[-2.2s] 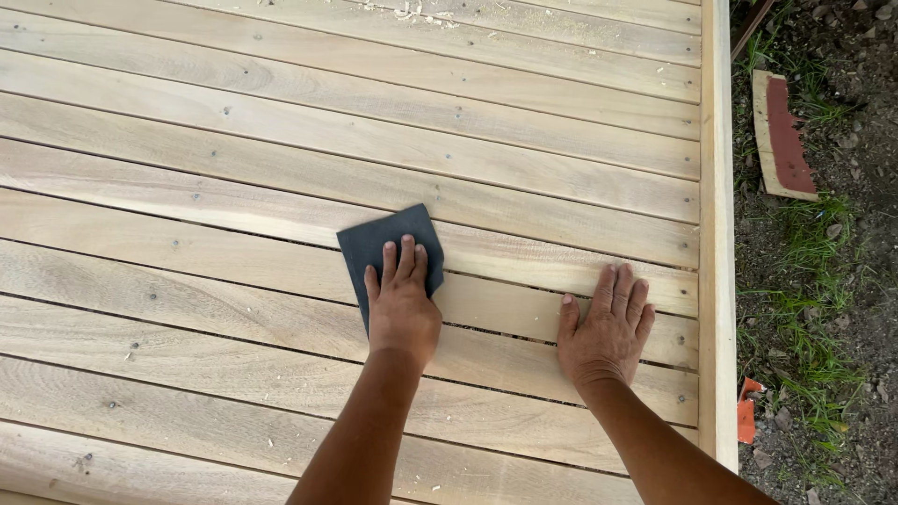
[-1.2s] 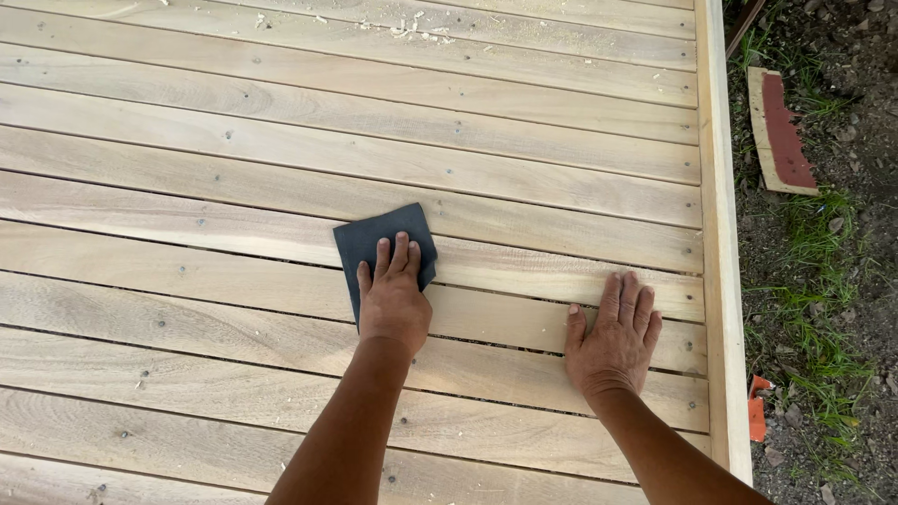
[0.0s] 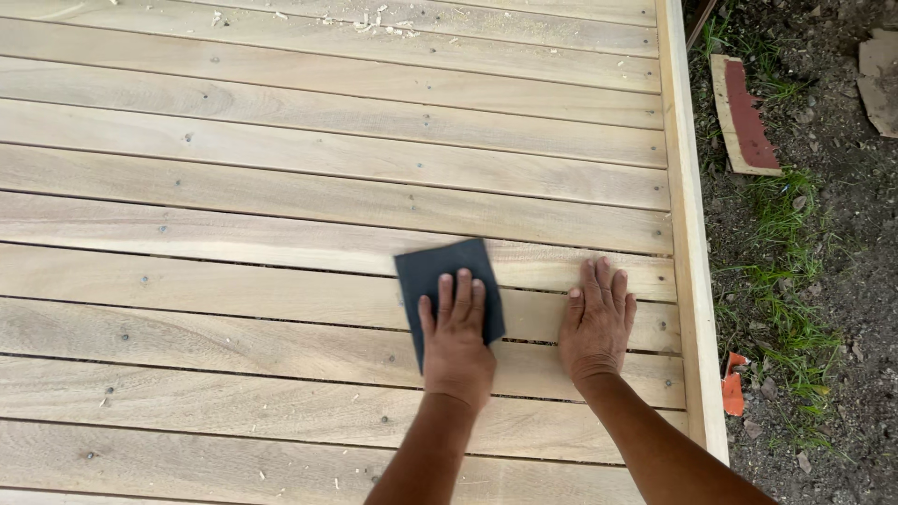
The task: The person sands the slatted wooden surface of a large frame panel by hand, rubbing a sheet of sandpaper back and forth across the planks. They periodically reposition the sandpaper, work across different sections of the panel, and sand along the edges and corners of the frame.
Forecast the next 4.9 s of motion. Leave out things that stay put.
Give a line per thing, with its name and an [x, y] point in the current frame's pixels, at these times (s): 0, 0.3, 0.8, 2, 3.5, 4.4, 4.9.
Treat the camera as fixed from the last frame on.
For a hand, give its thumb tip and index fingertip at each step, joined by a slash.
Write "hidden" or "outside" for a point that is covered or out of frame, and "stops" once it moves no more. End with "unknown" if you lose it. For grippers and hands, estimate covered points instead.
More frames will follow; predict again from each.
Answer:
dark gray sandpaper sheet: [449, 299] [389, 281] [590, 323] [573, 273] [586, 258] [574, 270] [603, 329]
left hand: [471, 339]/[474, 282] [415, 320]/[427, 265] [594, 370]/[623, 324] [582, 310]/[604, 265] [597, 303]/[622, 251] [586, 315]/[603, 260] [625, 378]/[637, 323]
right hand: [576, 289]/[588, 261] [624, 289]/[614, 268] [689, 303]/[673, 270] [681, 306]/[659, 275] [692, 305]/[689, 274] [691, 305]/[675, 276] [670, 302]/[659, 276]

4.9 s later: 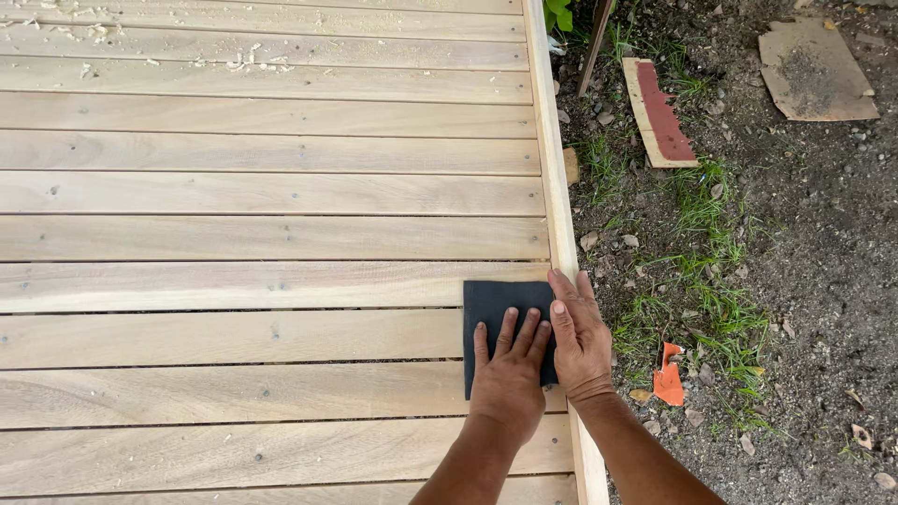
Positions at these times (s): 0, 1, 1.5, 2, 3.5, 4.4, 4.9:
dark gray sandpaper sheet: [511, 335] [290, 359] [374, 385] [337, 366] [277, 361] [314, 365] [344, 361]
left hand: [534, 381]/[542, 325] [318, 403]/[325, 336] [385, 435]/[408, 376] [355, 410]/[364, 344] [310, 401]/[319, 329] [361, 390]/[348, 330] [391, 394]/[384, 333]
right hand: [558, 302]/[555, 277] [494, 352]/[510, 318] [492, 352]/[516, 314] [497, 350]/[520, 313] [503, 349]/[521, 312] [546, 348]/[536, 313] [562, 349]/[549, 307]

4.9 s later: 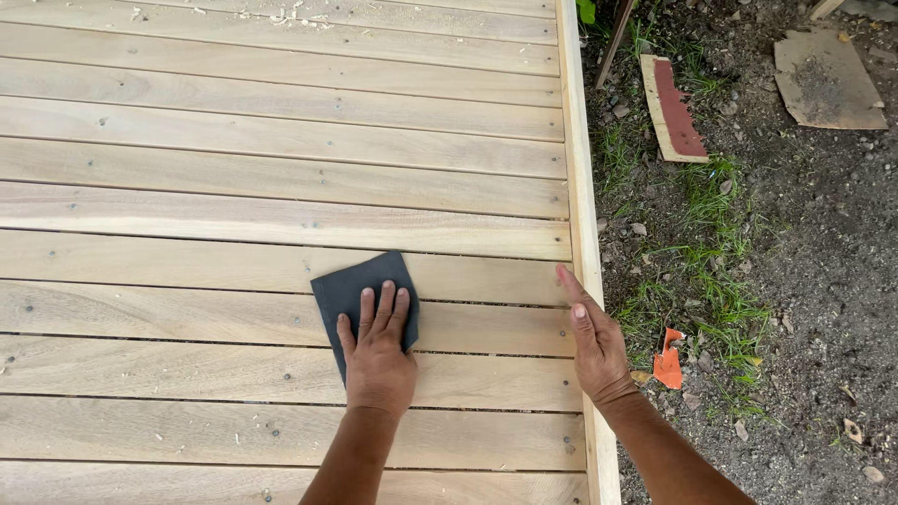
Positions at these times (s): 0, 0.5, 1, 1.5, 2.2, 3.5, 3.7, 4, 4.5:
dark gray sandpaper sheet: [366, 311] [472, 323] [517, 340] [475, 354] [438, 374] [537, 380] [360, 351] [391, 353] [177, 363]
left hand: [409, 345]/[406, 288] [484, 358]/[505, 305] [531, 382]/[548, 334] [494, 394]/[503, 336] [444, 413]/[464, 357] [554, 423]/[561, 370] [390, 388]/[397, 327] [424, 389]/[418, 323] [235, 371]/[206, 319]
right hand: [578, 304]/[566, 269] [573, 306]/[563, 270] [566, 306]/[555, 273] [561, 303]/[550, 273] [528, 297]/[523, 277] [551, 270]/[524, 268] [547, 276]/[523, 270] [517, 276]/[503, 266] [432, 309]/[460, 267]

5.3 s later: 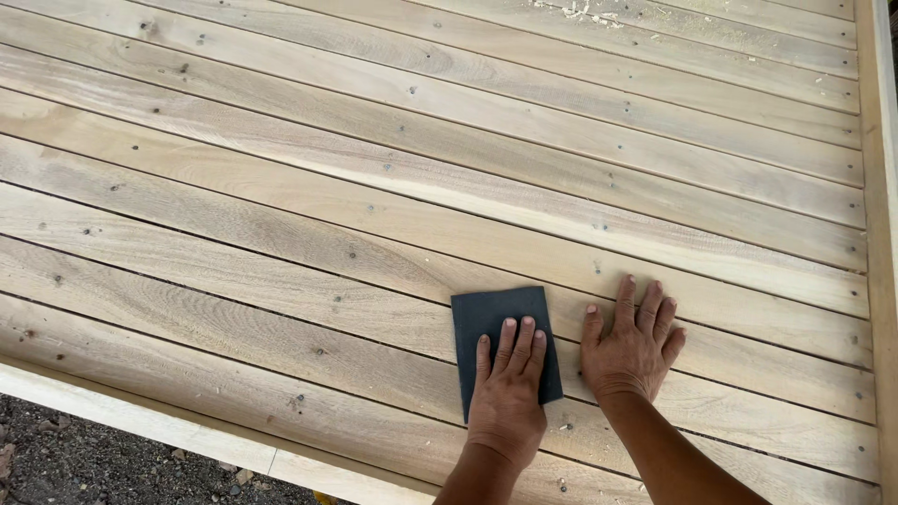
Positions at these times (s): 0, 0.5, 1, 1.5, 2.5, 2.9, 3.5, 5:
dark gray sandpaper sheet: [505, 351] [467, 308] [348, 273] [287, 261] [306, 250] [338, 291] [333, 272] [236, 186]
left hand: [523, 384]/[535, 327] [492, 347]/[496, 287] [388, 300]/[378, 244] [341, 276]/[327, 229] [324, 284]/[338, 237] [354, 326]/[364, 270] [343, 309]/[364, 258] [268, 213]/[275, 174]
right hand: [592, 307]/[632, 277] [595, 314]/[636, 285] [597, 318]/[639, 289] [597, 321]/[638, 292] [460, 277]/[502, 258] [454, 270]/[506, 257] [460, 271]/[513, 259] [454, 284]/[504, 271]

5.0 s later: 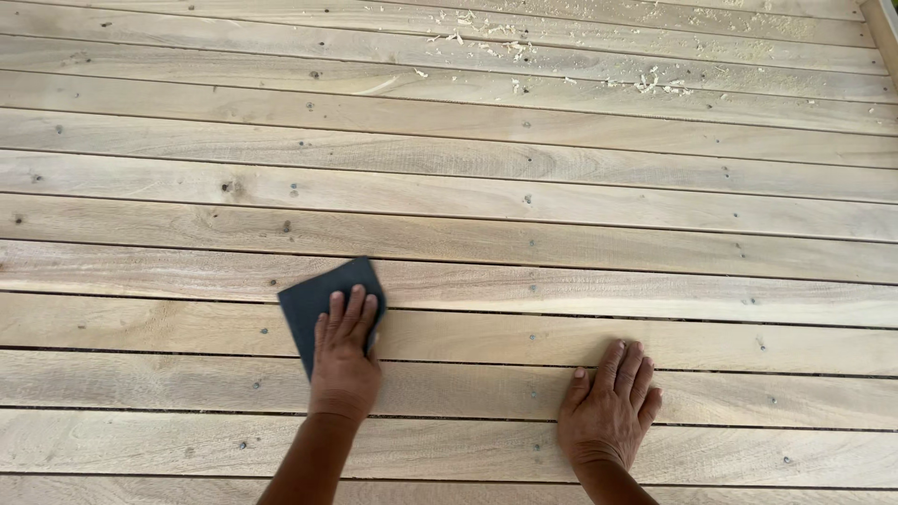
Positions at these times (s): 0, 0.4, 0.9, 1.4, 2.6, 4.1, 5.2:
dark gray sandpaper sheet: [333, 316] [476, 317] [408, 295] [322, 291] [300, 301] [339, 322] [318, 338]
left hand: [370, 335]/[368, 293] [488, 347]/[499, 299] [441, 323]/[437, 274] [366, 316]/[354, 268] [343, 313]/[327, 274] [373, 354]/[380, 297] [354, 369]/[359, 311]
right hand: [583, 367]/[625, 342] [583, 368]/[626, 343] [588, 374]/[631, 349] [591, 374]/[635, 348] [587, 376]/[622, 347] [584, 369]/[624, 341] [571, 349]/[612, 314]

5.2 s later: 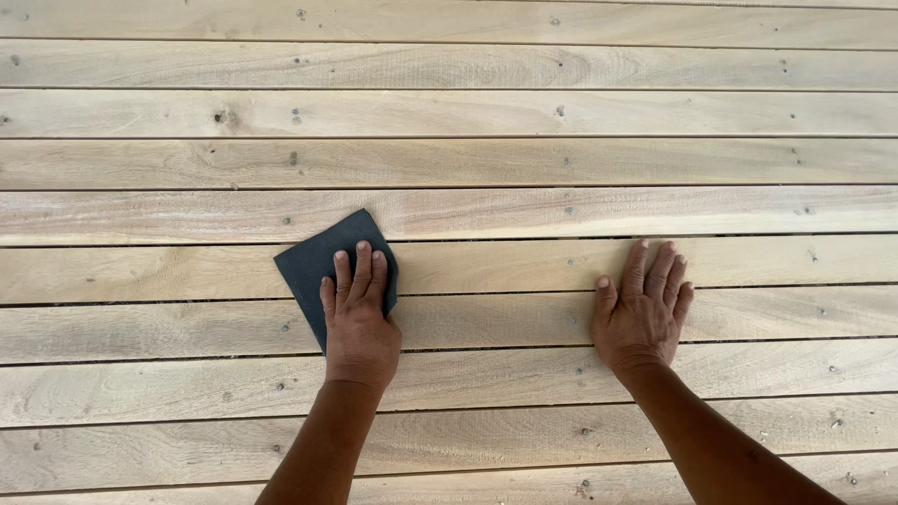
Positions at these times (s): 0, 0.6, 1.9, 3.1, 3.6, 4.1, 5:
dark gray sandpaper sheet: [337, 276] [344, 265] [330, 196] [469, 226] [505, 258] [379, 274] [407, 343]
left hand: [376, 305]/[376, 246] [381, 294]/[383, 234] [384, 223]/[359, 161] [490, 262]/[508, 210] [524, 286]/[523, 222] [423, 298]/[400, 230] [446, 378]/[447, 315]
right hand: [602, 272]/[644, 233] [560, 228]/[596, 187] [562, 241]/[594, 203] [565, 243]/[597, 202] [566, 242]/[595, 202] [570, 238]/[593, 200] [572, 224]/[583, 185]

